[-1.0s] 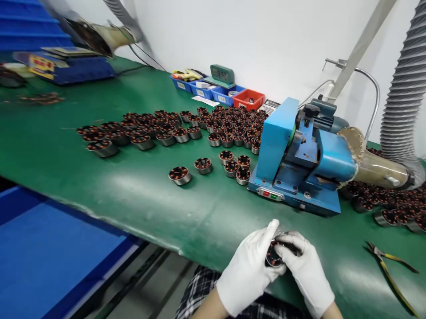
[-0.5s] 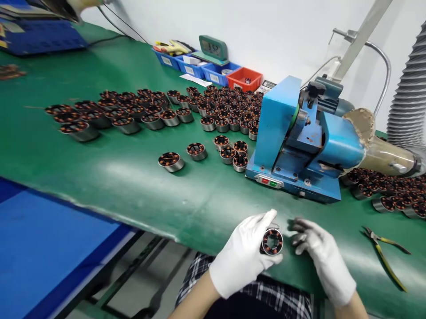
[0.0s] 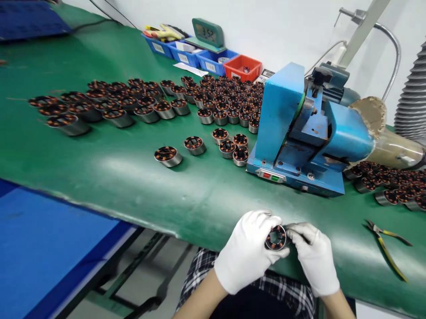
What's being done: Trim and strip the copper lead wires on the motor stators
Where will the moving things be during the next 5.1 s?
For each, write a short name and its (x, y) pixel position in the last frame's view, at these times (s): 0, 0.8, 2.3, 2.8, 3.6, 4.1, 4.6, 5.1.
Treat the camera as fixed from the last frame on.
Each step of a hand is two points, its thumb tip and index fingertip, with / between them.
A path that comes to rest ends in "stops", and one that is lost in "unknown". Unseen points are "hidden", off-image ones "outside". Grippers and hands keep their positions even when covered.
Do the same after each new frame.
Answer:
copper-wound motor stator: (276, 237) (272, 240) (278, 243) (278, 241) (285, 244) (278, 246) (281, 253) (285, 275)
left hand: (285, 250)/(281, 225) (277, 251)/(279, 212) (278, 248)/(290, 222) (292, 266)/(290, 216) (282, 245)/(287, 248) (284, 253)/(290, 235) unknown
right hand: (292, 232)/(286, 235) (288, 233)/(278, 230) (318, 233)/(304, 228) (285, 253)/(276, 229) (303, 247)/(293, 241) (302, 243)/(288, 246) (305, 251)/(304, 268) (302, 258)/(305, 275)

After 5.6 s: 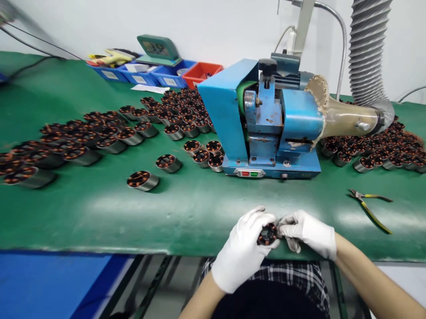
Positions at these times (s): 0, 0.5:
left hand: (266, 238)/(274, 223) (278, 243)/(274, 217)
right hand: (278, 227)/(279, 243) (354, 204)/(354, 196)

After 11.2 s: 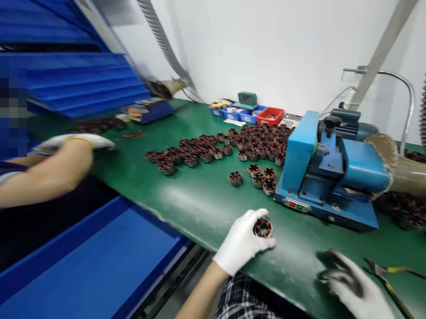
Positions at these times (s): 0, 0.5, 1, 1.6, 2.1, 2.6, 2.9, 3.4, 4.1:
copper-wound motor stator: (263, 229) (315, 272) (318, 273) (320, 277) (319, 275) (319, 277) stops
left hand: (271, 240)/(267, 212) (322, 286)/(317, 246) (328, 291)/(320, 243) (327, 292)/(327, 252) (323, 295)/(321, 249) (329, 298)/(323, 253) (331, 297)/(324, 261) (332, 298)/(321, 260) (330, 295)/(325, 264)

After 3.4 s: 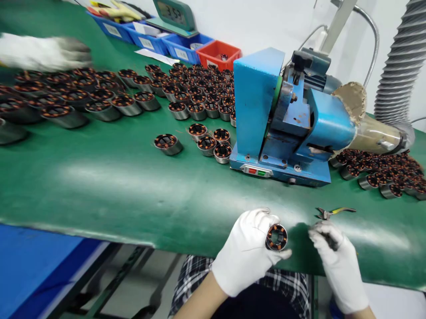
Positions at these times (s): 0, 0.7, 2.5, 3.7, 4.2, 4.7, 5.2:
copper-wound motor stator: (276, 237) (275, 238) hidden (285, 243) (279, 238) (281, 250) (280, 244)
left hand: (288, 253)/(280, 225) (286, 252)/(283, 227) (305, 296)/(304, 221) (283, 243)/(287, 241) (289, 255)/(291, 243) (283, 272)/(304, 264) (293, 269)/(303, 257)
right hand: (310, 236)/(309, 239) (302, 231)/(299, 231) (287, 271)/(276, 241) (297, 240)/(285, 238) (302, 237)/(293, 245) (310, 244)/(298, 249) (303, 245)/(299, 258)

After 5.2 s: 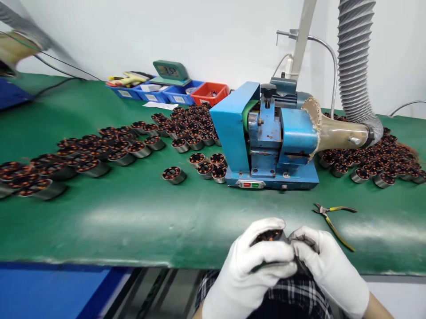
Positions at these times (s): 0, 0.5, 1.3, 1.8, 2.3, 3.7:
copper-wound motor stator: (270, 244) (281, 247) (278, 245) hidden hidden hidden
yellow-handled wire cutters: (331, 216) (331, 216) (329, 218) (323, 279) hidden (360, 217)
left hand: (283, 263)/(287, 250) (271, 248)/(286, 236) (283, 248)/(288, 235) (279, 253)/(287, 255) (280, 252)/(285, 254) unknown
right hand: (292, 242)/(291, 255) (289, 236)/(286, 257) (325, 223)/(334, 204) (321, 282)/(314, 270) unknown

